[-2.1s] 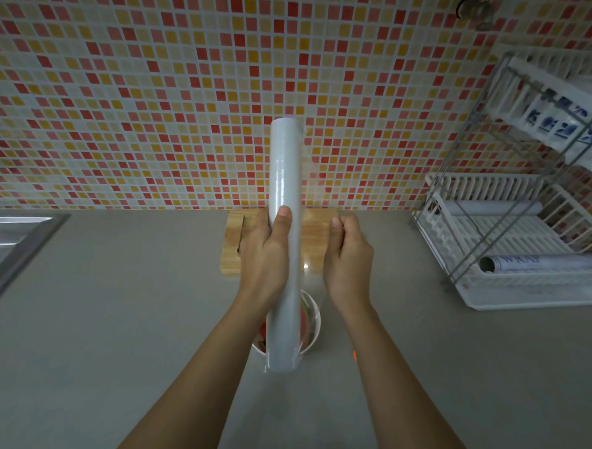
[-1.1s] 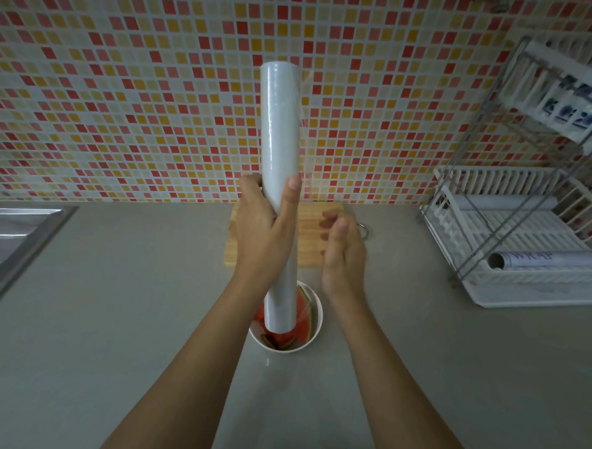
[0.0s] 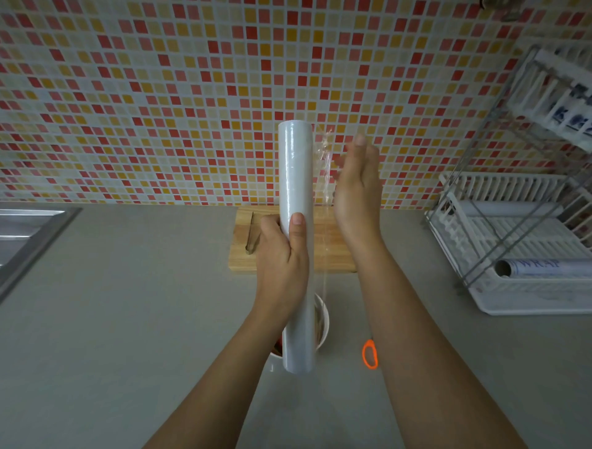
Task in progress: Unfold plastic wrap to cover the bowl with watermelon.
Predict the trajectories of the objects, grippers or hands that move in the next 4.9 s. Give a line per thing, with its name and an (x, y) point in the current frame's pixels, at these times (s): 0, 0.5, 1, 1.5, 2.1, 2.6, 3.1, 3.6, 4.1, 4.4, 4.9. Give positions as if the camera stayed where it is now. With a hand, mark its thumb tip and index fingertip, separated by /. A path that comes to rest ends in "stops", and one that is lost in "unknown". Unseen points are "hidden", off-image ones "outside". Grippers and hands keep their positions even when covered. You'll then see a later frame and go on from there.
roll of plastic wrap: (297, 246) (298, 286) (295, 303) (300, 279) (301, 284) (307, 274) (302, 295) (291, 301) (296, 303) (302, 304) (298, 315)
left hand: (297, 213)/(296, 229) (317, 258)/(295, 265) (297, 265)/(294, 279) (313, 256)/(296, 260) (312, 258)/(296, 265) (319, 251)/(302, 254) (317, 268)/(293, 276) (293, 269)/(286, 275) (316, 282)/(285, 280) (325, 283)/(291, 283) (313, 288)/(287, 293)
right hand: (352, 138)/(335, 148) (329, 262)/(324, 278) (333, 275)/(326, 290) (332, 289)/(320, 307) (342, 296)/(337, 310) (350, 286)/(344, 297) (340, 308)/(334, 322) (338, 308)/(331, 322) (344, 315)/(330, 327) (335, 260)/(308, 283) (330, 263)/(326, 266)

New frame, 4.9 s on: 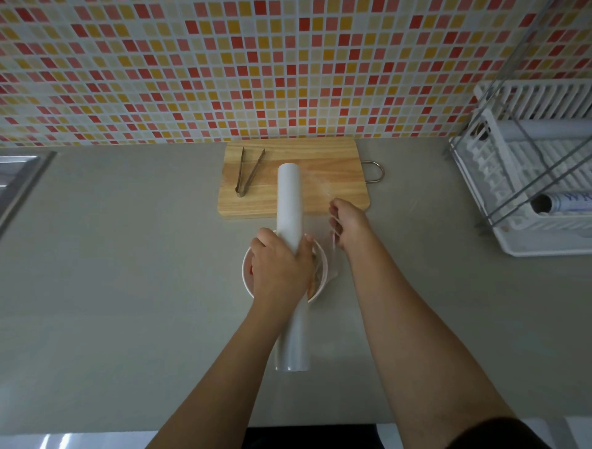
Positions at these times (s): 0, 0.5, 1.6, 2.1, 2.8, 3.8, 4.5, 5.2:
roll of plastic wrap: (290, 264) (292, 268) (257, 270) (233, 271) (230, 275) (244, 272) (235, 270) (236, 273)
left hand: (308, 233)/(278, 240) (309, 235)/(279, 243) (276, 238)/(249, 249) (235, 243)/(235, 264) (232, 250)/(233, 268) (248, 244)/(242, 257) (234, 244)/(234, 272) (234, 243)/(239, 267)
right hand: (331, 204)/(327, 208) (342, 239)/(324, 260) (344, 255)/(334, 260) (340, 251)/(328, 258) (323, 241)/(316, 256) (327, 239)/(320, 248) (323, 242)/(316, 247) (329, 250)/(318, 246)

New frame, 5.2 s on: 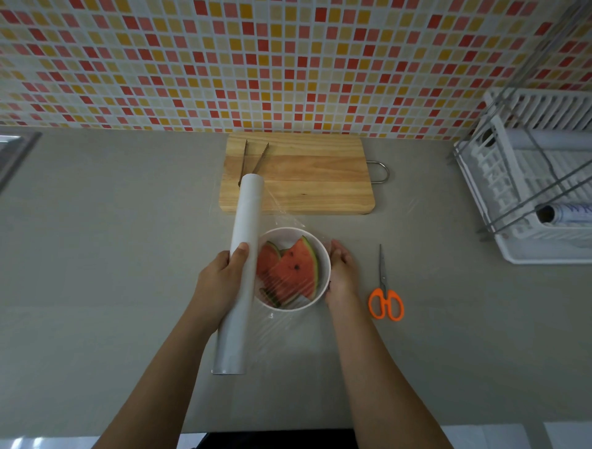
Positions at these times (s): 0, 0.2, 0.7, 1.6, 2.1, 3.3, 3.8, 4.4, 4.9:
roll of plastic wrap: (240, 272) (241, 271) (242, 271) (243, 268) (257, 257) (241, 265) (240, 262) (240, 267) (237, 252)
white bowl of watermelon slices: (290, 268) (290, 268) (292, 268) (293, 266) (310, 255) (307, 255) (306, 255) (305, 255) (302, 245)
left hand: (240, 241)/(243, 266) (240, 241)/(242, 266) (239, 241)/(242, 265) (235, 241)/(239, 245) (269, 241)/(250, 250) (254, 272)/(241, 267) (247, 279)/(238, 282) (243, 303)/(240, 297) (237, 287)/(235, 307)
right hand: (334, 251)/(323, 246) (366, 247)/(357, 242) (335, 244)/(308, 240) (332, 243)/(312, 253) (347, 234)/(330, 243) (346, 233)/(328, 241) (346, 233)/(328, 242) (346, 232)/(328, 246) (341, 222)/(325, 233)

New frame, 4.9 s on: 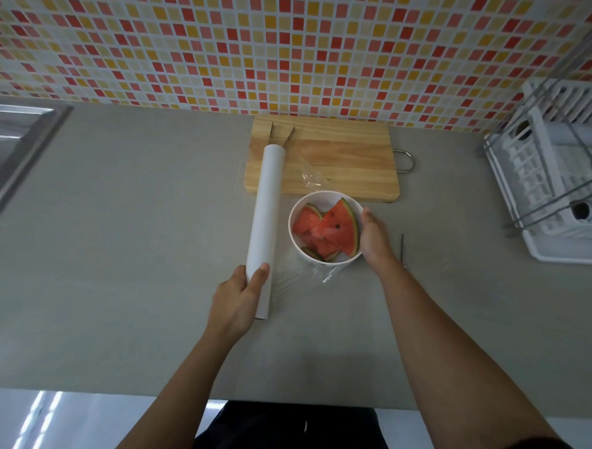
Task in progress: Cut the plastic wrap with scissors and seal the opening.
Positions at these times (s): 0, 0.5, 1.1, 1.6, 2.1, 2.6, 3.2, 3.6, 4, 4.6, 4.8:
orange-handled scissors: (403, 257) (403, 257) (409, 259) (315, 277) (285, 401) (274, 380) (271, 349) (270, 313) (266, 276) (262, 250) (260, 249)
left hand: (262, 264)/(259, 285) (263, 261)/(257, 280) (261, 259)/(257, 276) (261, 260)/(258, 283) (260, 260)/(264, 273) (260, 259)/(261, 280) (253, 255)/(261, 275) (251, 257)/(260, 281) (248, 259)/(258, 279) (246, 257)/(248, 232) (240, 230)/(250, 245)
right hand: (365, 208)/(349, 219) (402, 252)/(412, 241) (401, 259)/(401, 252) (299, 267)/(301, 257) (270, 376)/(277, 371) (259, 359)/(268, 362) (266, 345)/(266, 340) (267, 306)/(270, 312) (264, 278)/(267, 280) (263, 256)/(266, 260) (263, 258)/(265, 258)

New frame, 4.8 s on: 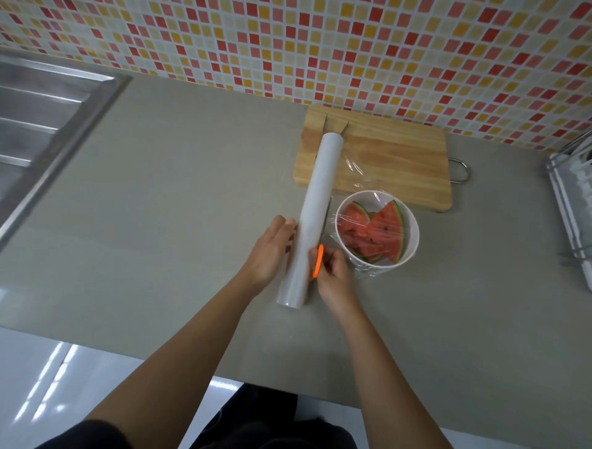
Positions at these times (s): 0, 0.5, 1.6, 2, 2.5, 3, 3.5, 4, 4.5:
roll of plastic wrap: (313, 218) (309, 216) (276, 213) (259, 207) (226, 214) (217, 235) (209, 235) (202, 228) (202, 228)
white bowl of watermelon slices: (376, 230) (376, 230) (376, 230) (376, 230) (376, 230) (376, 230) (376, 230) (376, 230) (367, 240)
orange-handled scissors: (321, 243) (316, 242) (309, 198) (310, 179) (300, 170) (266, 240) (263, 243) stops
left hand: (293, 220)/(297, 237) (312, 202)/(309, 212) (282, 199)/(281, 208) (268, 196)/(268, 204) (232, 200)/(237, 206) (215, 218)/(220, 218) (205, 214)/(209, 226) (300, 205)/(305, 224) (327, 187)/(348, 210)
right hand: (309, 251)/(312, 252) (304, 246)/(305, 249) (296, 194)/(293, 205) (298, 173)/(292, 195) (283, 171)/(286, 180) (259, 243)/(269, 248) (263, 243)/(278, 233) (427, 197)/(420, 204) (427, 206)/(389, 233)

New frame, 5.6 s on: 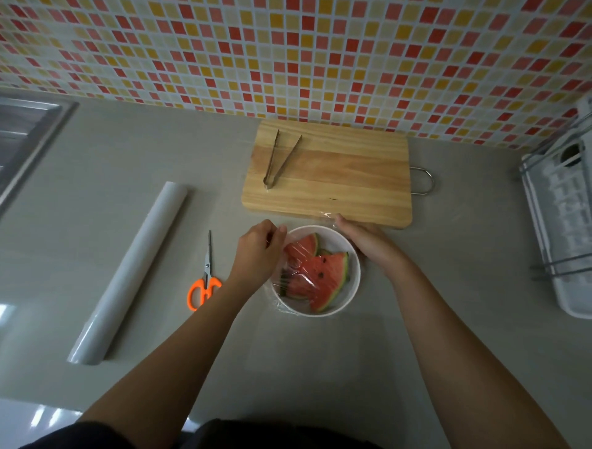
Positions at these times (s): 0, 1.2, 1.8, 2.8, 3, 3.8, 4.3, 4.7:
left hand: (280, 224)/(274, 243) (276, 221)/(271, 237) (277, 221)/(273, 238) (273, 221)/(271, 240) (273, 223)/(272, 243) (269, 250)/(274, 236) (286, 221)/(309, 224) (283, 213)/(305, 234)
right hand: (335, 214)/(328, 235) (344, 199)/(332, 212) (351, 203)/(345, 213) (341, 205)/(316, 216) (350, 207)/(320, 218) (379, 206)/(335, 239) (372, 240)/(339, 228) (388, 242)/(358, 230)

